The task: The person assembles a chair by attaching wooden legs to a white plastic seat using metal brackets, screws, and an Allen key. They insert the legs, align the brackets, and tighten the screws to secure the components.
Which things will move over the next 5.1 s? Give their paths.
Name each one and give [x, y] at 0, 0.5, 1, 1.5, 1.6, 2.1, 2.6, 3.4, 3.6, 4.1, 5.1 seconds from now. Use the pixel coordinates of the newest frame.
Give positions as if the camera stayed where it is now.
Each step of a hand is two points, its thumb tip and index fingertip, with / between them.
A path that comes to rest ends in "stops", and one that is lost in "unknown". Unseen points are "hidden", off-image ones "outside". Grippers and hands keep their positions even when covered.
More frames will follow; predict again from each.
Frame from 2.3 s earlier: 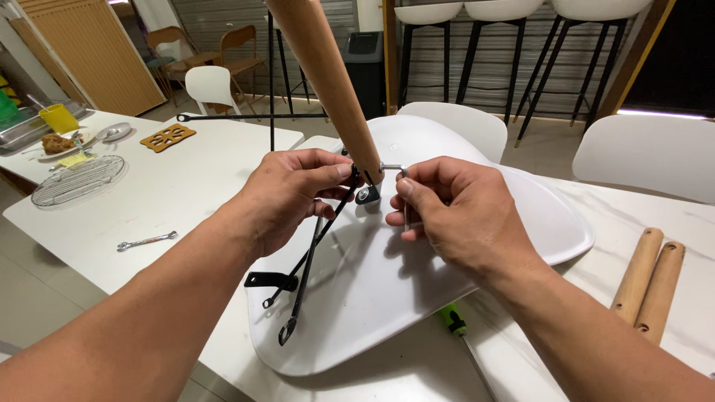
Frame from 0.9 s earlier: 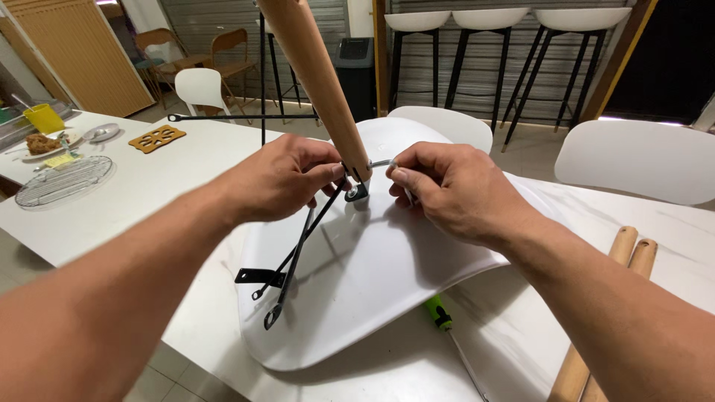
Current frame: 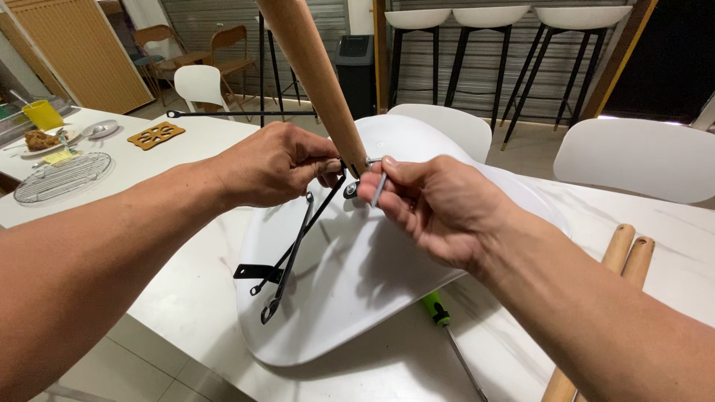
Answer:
silver Allen key: [380, 184] [388, 161] [247, 207] [63, 258] [52, 260] [38, 274] [50, 274] [367, 254] [366, 243] [371, 239] [390, 230]
small silver wrench: [124, 243] [124, 243] [124, 243] [172, 240] [173, 242] [179, 260] [239, 212] [333, 201] [330, 196] [364, 190] [368, 213]
black metal cross brace: [299, 238] [287, 303] stops
left hand: [337, 169]/[357, 165] [320, 173]/[323, 180] [160, 227]/[162, 226] [108, 259]/[120, 249] [105, 257]/[119, 243] [118, 278]/[115, 282] [127, 242]/[157, 223] [261, 222]/[285, 208] [266, 219]/[290, 210] [288, 216]/[313, 227] [290, 222]/[322, 226]
right hand: [391, 160]/[374, 168] [397, 127]/[383, 141] [242, 167]/[247, 184] [50, 228]/[73, 242] [37, 229]/[62, 242] [29, 239]/[48, 259] [38, 235]/[71, 248] [370, 222]/[366, 239] [371, 216]/[366, 231] [372, 211]/[369, 227] [393, 205]/[388, 221]

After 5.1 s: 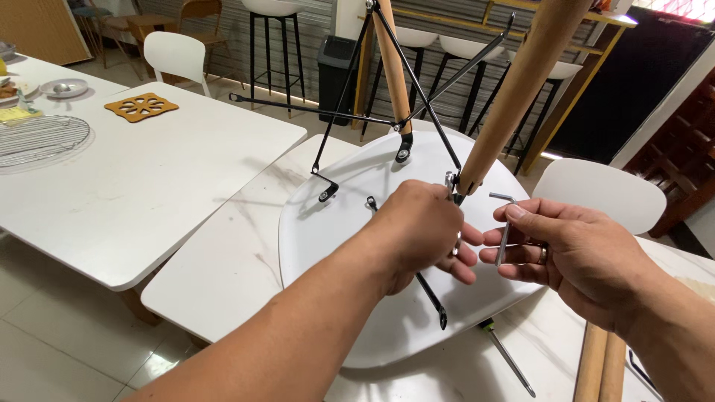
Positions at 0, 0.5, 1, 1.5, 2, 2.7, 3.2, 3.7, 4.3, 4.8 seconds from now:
silver Allen key: [506, 230] [508, 229] [510, 221] [519, 212] [513, 203] [501, 212] [490, 225] [523, 181] stops
left hand: [452, 215]/[467, 221] [452, 218]/[468, 219] [456, 223]/[464, 211] [452, 229]/[450, 190] [463, 220]/[450, 187] [462, 223]/[450, 190] [464, 225]/[453, 191] [464, 221]/[455, 192] [466, 218]/[452, 190] [467, 219]/[447, 189]
right hand: [518, 209]/[500, 222] [518, 211]/[501, 222] [520, 199]/[501, 211] [517, 194]/[507, 197] [512, 188]/[500, 191] [507, 192]/[488, 196] [502, 204]/[491, 206] [547, 176]/[543, 175] [552, 174]/[552, 172] [564, 171]/[543, 187]

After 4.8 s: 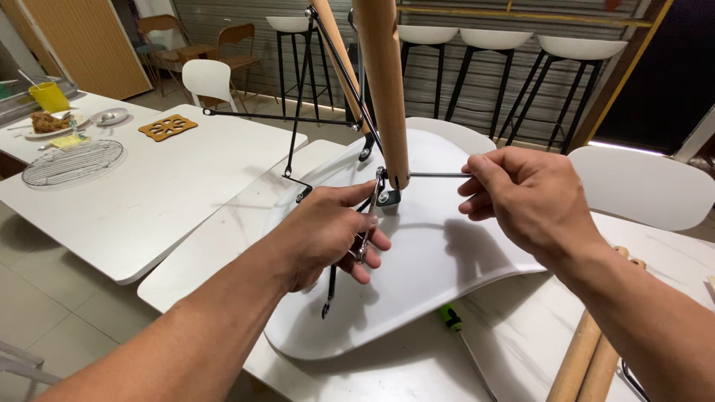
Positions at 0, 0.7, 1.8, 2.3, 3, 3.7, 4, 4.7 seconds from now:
right hand: [477, 161]/[466, 178] [469, 170]/[460, 180] [478, 193]/[473, 187] [463, 161]/[464, 162] [461, 159]/[458, 147] [471, 188]/[463, 181] [466, 179]/[459, 177] [474, 154]/[463, 147]

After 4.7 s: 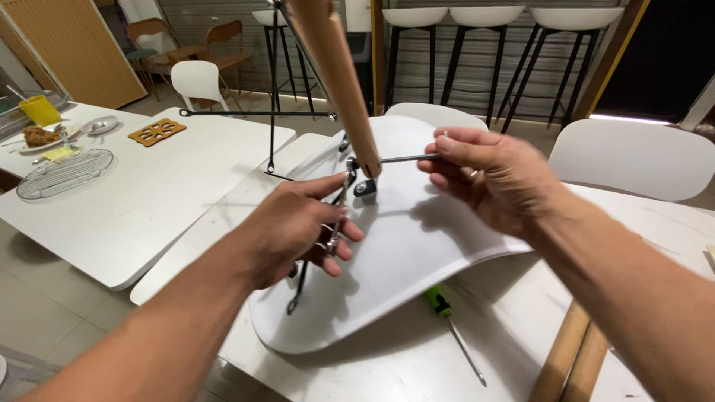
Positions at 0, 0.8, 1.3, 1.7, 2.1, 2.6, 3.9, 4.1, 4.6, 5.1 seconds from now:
silver Allen key: [413, 157] [429, 159] stops
silver bolt: [379, 162] [402, 161] stops
left hand: [344, 205]/[343, 177] [357, 203]/[350, 181] stops
right hand: [444, 142]/[435, 136] [456, 159]/[440, 157] [460, 172]/[444, 158] [451, 157]/[443, 163] [447, 138]/[443, 111] [454, 149]/[437, 148] [458, 144]/[457, 107] [456, 161]/[444, 159] [455, 168]/[437, 146] [451, 142]/[444, 157]

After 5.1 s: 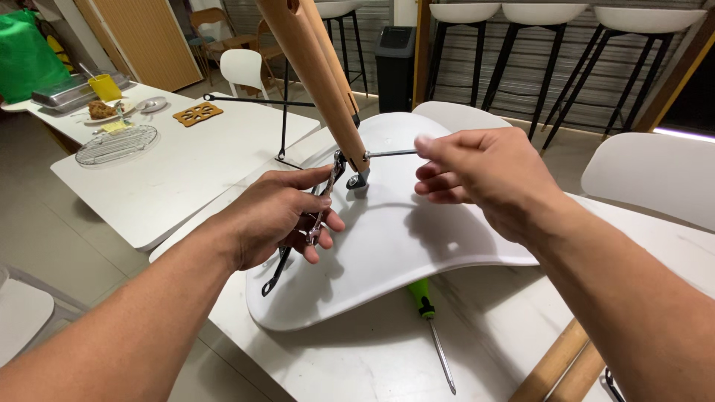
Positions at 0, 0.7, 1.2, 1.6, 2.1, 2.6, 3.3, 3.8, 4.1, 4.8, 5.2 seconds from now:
silver Allen key: [398, 153] [395, 156] [391, 161] [390, 158] [378, 171] [394, 181] [415, 183] [409, 184] [404, 168] [425, 157] [543, 263]
small silver wrench: [324, 202] [324, 202] [325, 203] [321, 199] [311, 189] [310, 216] [294, 197] [322, 183] [323, 180] [326, 177] [329, 176]
wooden chair leg: [312, 69] [312, 69] [312, 69] [312, 69] [298, 290] [281, 283] [272, 305] [284, 302] [285, 292] stops
silver bolt: [366, 155] [365, 157] [365, 158] [360, 157] [357, 169] [342, 170] [335, 177] [346, 176] [348, 173] [366, 174] [482, 270]
left hand: [326, 195]/[326, 172] [325, 197]/[326, 173] [325, 199]/[329, 172] [317, 197]/[327, 171] [307, 190]/[326, 171] [312, 188]/[334, 212] [322, 182]/[325, 213] [342, 183]/[331, 180] [342, 184]/[329, 177] [340, 183]/[332, 176] [340, 186]/[337, 161]
right hand: [418, 143]/[415, 158] [431, 164]/[417, 160] [417, 174]/[405, 171] [415, 159]/[411, 155] [401, 184]/[389, 169] [407, 193]/[394, 180] [388, 177]/[377, 187] [378, 200]/[363, 189] [370, 178]/[367, 176] [379, 169]/[383, 176] [517, 295]/[525, 307]

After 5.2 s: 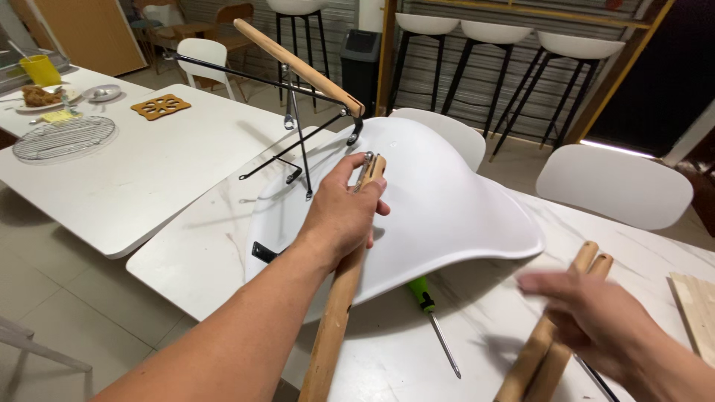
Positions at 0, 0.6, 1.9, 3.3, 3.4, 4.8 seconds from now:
silver Allen key: [548, 253] [653, 362] hidden hidden hidden hidden
small silver wrench: [363, 173] [360, 174] [343, 167] [488, 248] [492, 259] outside
wooden chair leg: [343, 285] [343, 281] [310, 288] [472, 369] [500, 358] hidden
silver bolt: [494, 261] [604, 360] hidden hidden hidden hidden
left hand: [380, 183]/[367, 159] [383, 181]/[366, 160] [358, 169]/[368, 187] [469, 240]/[478, 248] [474, 264]/[481, 274] outside
right hand: [527, 282]/[530, 292] [607, 361]/[637, 364] [351, 198]/[362, 177] [473, 337]/[498, 338] [500, 330]/[522, 336] [180, 401]/outside

